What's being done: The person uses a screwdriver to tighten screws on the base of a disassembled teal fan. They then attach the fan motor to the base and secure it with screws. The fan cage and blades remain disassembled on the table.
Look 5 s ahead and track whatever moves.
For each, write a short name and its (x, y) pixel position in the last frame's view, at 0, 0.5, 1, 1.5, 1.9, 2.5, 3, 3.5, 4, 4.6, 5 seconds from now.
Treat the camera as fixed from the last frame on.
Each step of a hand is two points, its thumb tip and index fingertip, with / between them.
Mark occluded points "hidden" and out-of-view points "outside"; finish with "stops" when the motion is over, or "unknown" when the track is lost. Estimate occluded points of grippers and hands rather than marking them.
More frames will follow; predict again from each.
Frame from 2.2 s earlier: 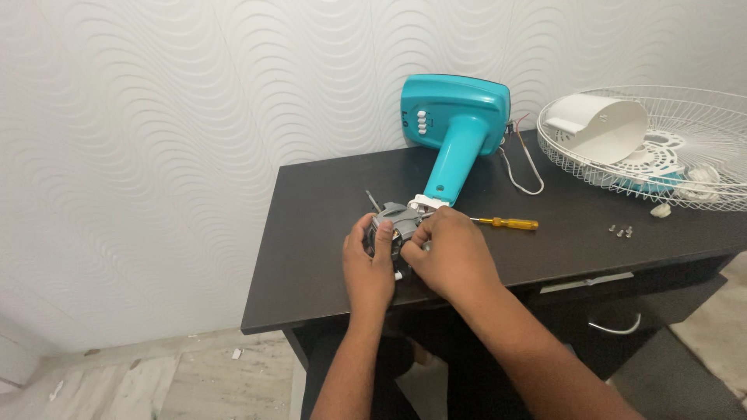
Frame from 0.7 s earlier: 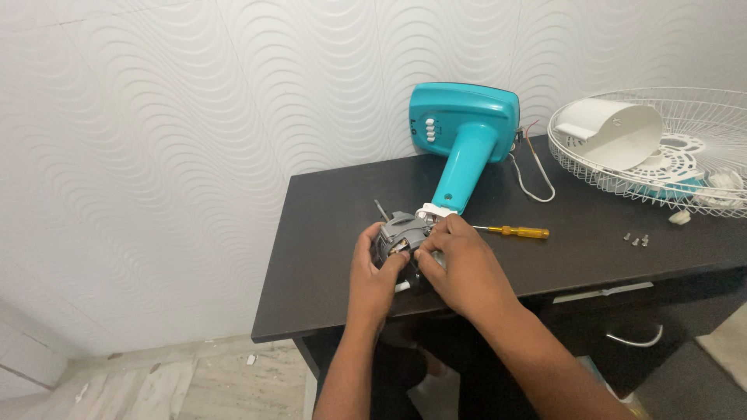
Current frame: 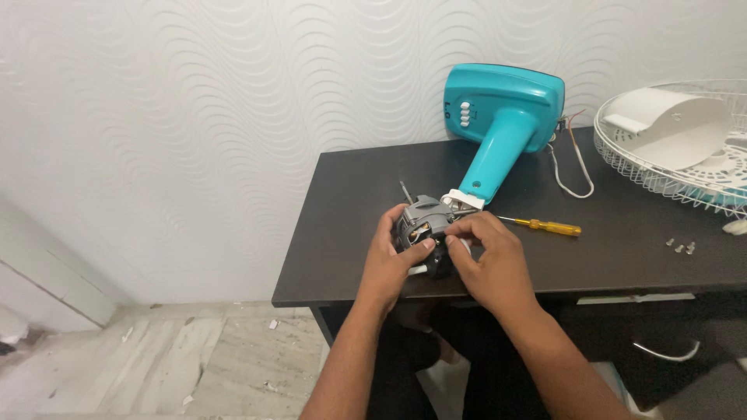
yellow-handled screwdriver: (542, 225) (542, 225) (542, 225) (542, 225) (542, 225) (542, 225) (578, 241) (481, 280) (479, 278) (479, 269) (479, 271)
left hand: (431, 243)/(409, 207) (427, 241)/(408, 207) (432, 240)/(411, 208) (431, 242)/(411, 214) (414, 228)/(412, 213) (428, 232)/(410, 216) (427, 229)/(408, 213) (433, 236)/(410, 216) (434, 238)/(417, 213) (452, 259)/(413, 212) (467, 281)/(411, 212)
right hand: (446, 240)/(449, 230) (445, 247)/(447, 239) (444, 247)/(458, 248) (446, 246)/(458, 252) (444, 248)/(459, 251) (486, 234)/(493, 226) (582, 259)/(589, 263) (482, 295)/(481, 265) (480, 293)/(484, 279) (488, 280)/(495, 284) (476, 284)/(491, 281)

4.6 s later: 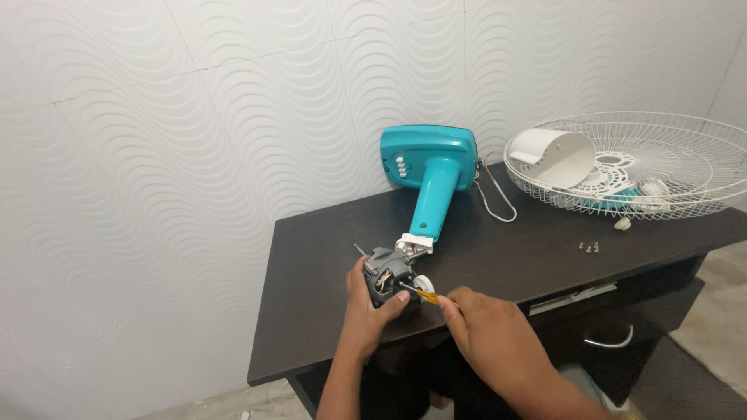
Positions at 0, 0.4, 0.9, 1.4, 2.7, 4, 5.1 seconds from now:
left hand: (408, 294)/(367, 258) (425, 311)/(364, 259) (424, 307)/(362, 261) (430, 310)/(366, 262) (431, 310)/(370, 260) (435, 309)/(370, 261) (429, 311)/(367, 260)

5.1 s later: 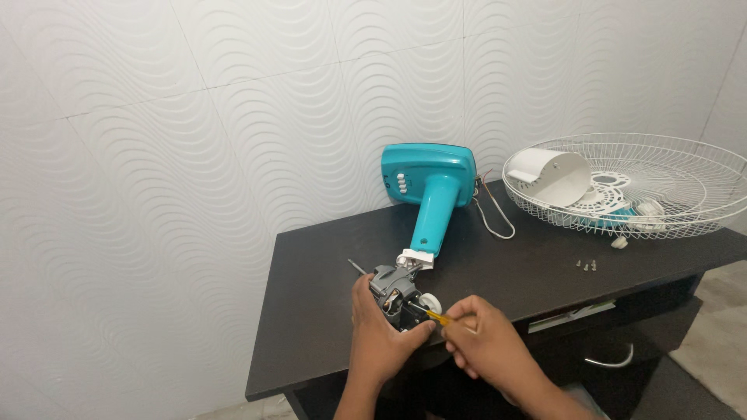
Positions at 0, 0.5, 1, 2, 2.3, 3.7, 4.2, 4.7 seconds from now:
grey fan motor with black gearbox: (397, 294) (396, 292) (394, 293) (395, 291) (395, 292) (389, 291) (391, 291) (377, 289)
yellow-handled screwdriver: (439, 317) (436, 322) (434, 318) (438, 323) (431, 321) (421, 315) (426, 315) (445, 277)
left hand: (430, 326)/(368, 273) (432, 322)/(367, 275) (431, 322)/(369, 274) (430, 323)/(359, 271) (432, 320)/(367, 271) (428, 321)/(361, 274) (428, 320)/(364, 272) (397, 314)/(343, 271)
right hand: (441, 321)/(446, 324) (439, 329)/(439, 321) (441, 317)/(429, 326) (440, 334)/(437, 316) (436, 322)/(430, 321) (426, 332)/(421, 307) (428, 317)/(418, 313) (444, 281)/(437, 275)

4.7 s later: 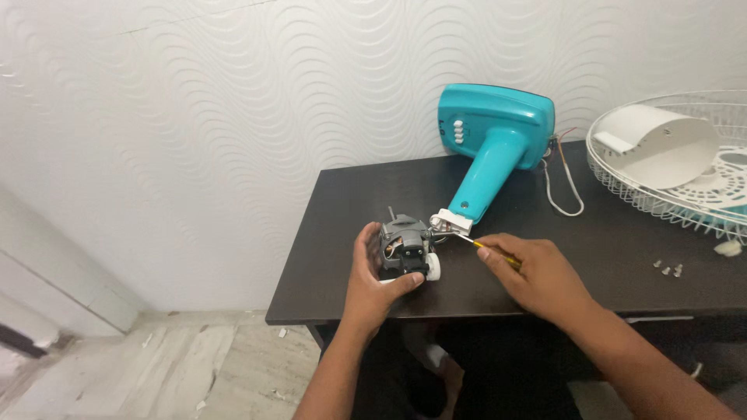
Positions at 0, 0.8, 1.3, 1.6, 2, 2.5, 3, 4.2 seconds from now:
grey fan motor with black gearbox: (406, 247) (393, 228) stops
yellow-handled screwdriver: (486, 249) (474, 234) (466, 240) (459, 243) (444, 251) hidden hidden (442, 244)
left hand: (422, 279)/(375, 223) (354, 263)/(316, 250) (267, 377)/(254, 382) (297, 396)/(281, 398) (312, 390)/(296, 393) outside outside (341, 272)/(320, 263)
right hand: (483, 253)/(477, 244) (480, 233)/(472, 235) (471, 239)/(466, 238) (465, 243)/(458, 239) (453, 263)/(447, 250) (440, 277)/(430, 249) (429, 259)/(422, 247) (456, 241)/(446, 239)

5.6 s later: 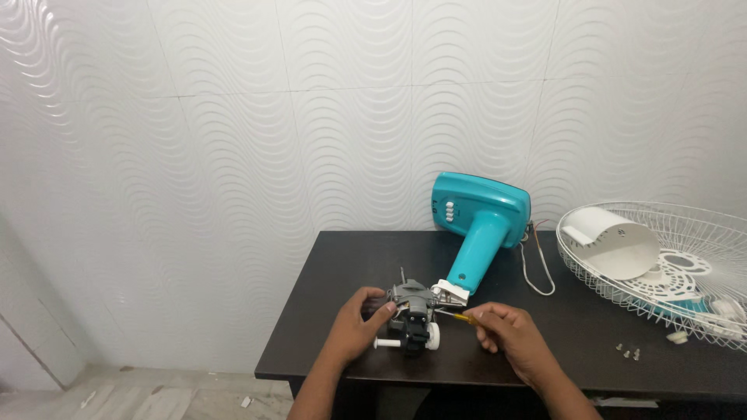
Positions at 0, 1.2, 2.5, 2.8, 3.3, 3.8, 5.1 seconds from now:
grey fan motor with black gearbox: (413, 312) (415, 314) (433, 314) (436, 318) (447, 313) (463, 315) (444, 322)
yellow-handled screwdriver: (465, 317) (498, 321) (490, 334) (485, 335) (499, 324) (506, 338) (498, 331)
left hand: (391, 307)/(383, 299) (413, 365)/(396, 285) (430, 356)/(401, 297) (434, 361)/(409, 291) (446, 342)/(429, 281) (450, 348)/(454, 291) (450, 359)/(417, 284)
right hand: (478, 313)/(466, 317) (501, 330)/(486, 312) (465, 338)/(463, 329) (467, 339)/(462, 326) (487, 327)/(476, 317) (490, 339)/(474, 332) (479, 327)/(473, 327)

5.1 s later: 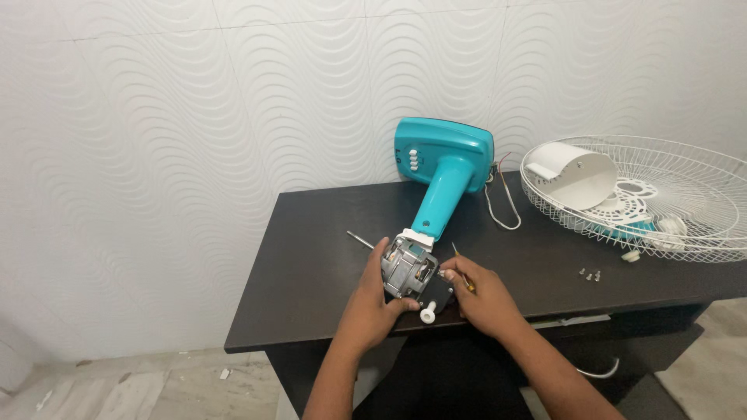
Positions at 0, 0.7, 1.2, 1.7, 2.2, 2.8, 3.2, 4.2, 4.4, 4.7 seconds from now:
grey fan motor with black gearbox: (412, 272) (405, 276) (400, 276) (396, 273) (400, 264) stops
yellow-handled screwdriver: (465, 275) (461, 278) (460, 277) (457, 270) (454, 273) (451, 278) (451, 272) (447, 269) (450, 272) (452, 274)
left hand: (420, 307)/(382, 237) (410, 310)/(378, 244) (396, 306)/(374, 247) (402, 305)/(362, 253) (407, 313)/(368, 245) (406, 310)/(368, 245) (406, 308)/(366, 245) (362, 289)/(359, 280) (366, 304)/(364, 294) (367, 305)/(365, 300)
right hand: (446, 273)/(441, 274) (442, 270)/(443, 288) (439, 277)/(438, 288) (441, 280)/(433, 277) (429, 292)/(431, 290) (428, 296)/(426, 292) (430, 285)/(428, 290) (431, 292)/(432, 300) (430, 294)/(432, 300) (432, 299)/(431, 296)

